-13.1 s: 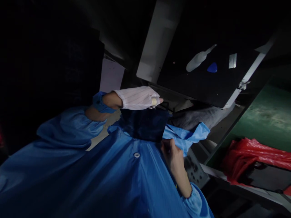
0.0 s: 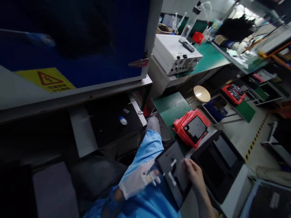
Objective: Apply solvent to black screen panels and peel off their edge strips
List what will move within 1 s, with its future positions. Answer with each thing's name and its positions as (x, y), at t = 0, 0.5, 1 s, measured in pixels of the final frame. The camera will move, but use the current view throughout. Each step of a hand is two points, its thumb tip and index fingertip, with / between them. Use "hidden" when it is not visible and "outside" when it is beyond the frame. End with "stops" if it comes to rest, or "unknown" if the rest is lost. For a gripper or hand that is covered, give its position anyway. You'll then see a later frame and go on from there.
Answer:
left hand: (163, 170)/(162, 165) (123, 162)/(125, 159) (125, 162)/(125, 162)

